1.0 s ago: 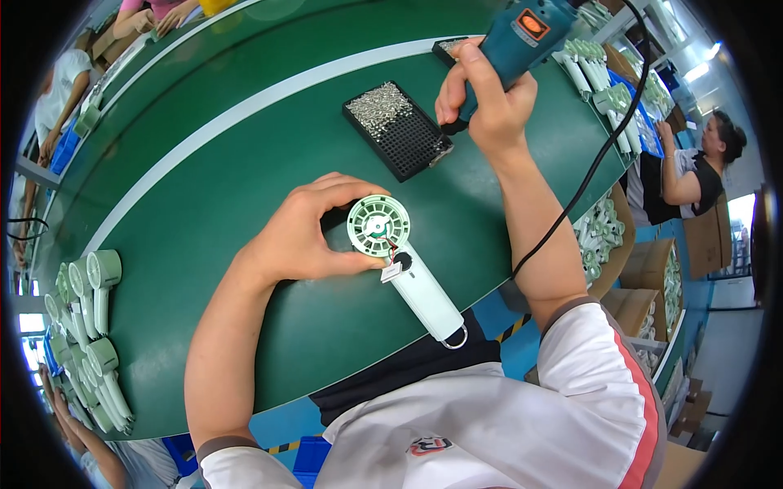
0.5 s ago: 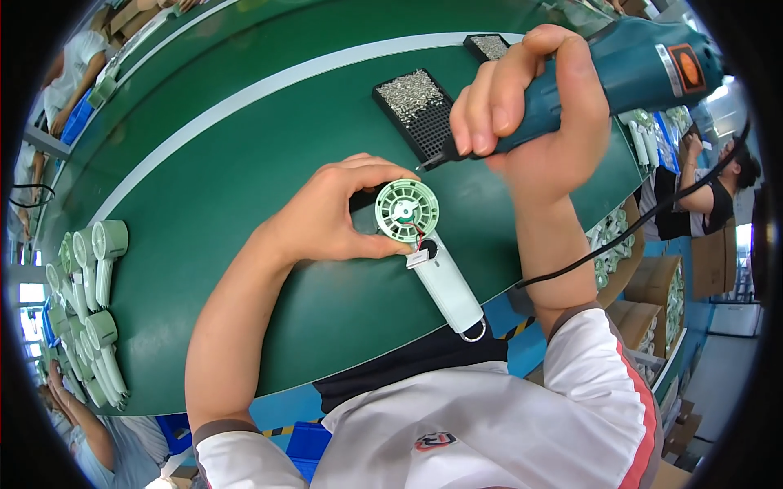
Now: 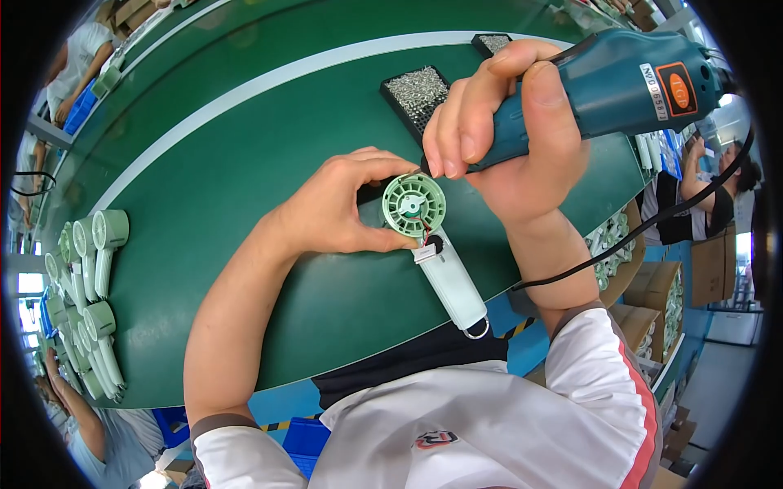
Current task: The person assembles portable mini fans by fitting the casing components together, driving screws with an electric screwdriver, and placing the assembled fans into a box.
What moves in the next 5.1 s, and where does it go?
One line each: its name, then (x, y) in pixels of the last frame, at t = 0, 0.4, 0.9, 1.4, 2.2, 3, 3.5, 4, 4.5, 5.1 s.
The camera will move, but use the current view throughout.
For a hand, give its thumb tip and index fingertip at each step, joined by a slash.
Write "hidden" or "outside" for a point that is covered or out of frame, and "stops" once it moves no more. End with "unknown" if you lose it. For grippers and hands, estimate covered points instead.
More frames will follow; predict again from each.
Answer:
teal electric screwdriver: (575, 100) (561, 103) (459, 65) (611, 73) (572, 70) (545, 57) (581, 64) (620, 152) (609, 142) (556, 135)
right hand: (556, 81)/(483, 54) (522, 83)/(472, 57) (373, 97)/(374, 93) (473, 69)/(447, 55) (547, 49)/(528, 46) (507, 42)/(497, 51) (547, 37)/(526, 35) (583, 136)/(512, 94) (555, 141)/(506, 105) (474, 147)/(476, 144)

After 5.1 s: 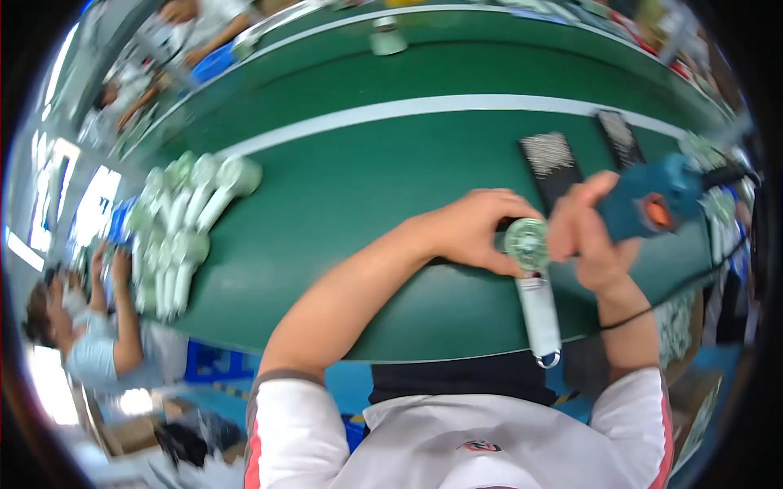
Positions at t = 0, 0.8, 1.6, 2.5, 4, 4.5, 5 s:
mint green mini fan: (533, 284) (511, 278) (528, 256) (551, 227) (684, 164) (688, 172) (695, 183)
teal electric screwdriver: (630, 205) (702, 241) (610, 199) (622, 212) stops
left hand: (513, 276)/(535, 227) (496, 263)/(518, 219) (509, 238)/(512, 199) (512, 244)/(515, 172) (501, 241)/(510, 214) (152, 249)/(144, 243) (154, 238)/(146, 240)
right hand: (576, 206)/(577, 203) (678, 238)/(661, 182) (624, 184)/(607, 164) (580, 273)/(591, 239) (679, 166)/(685, 171) unknown

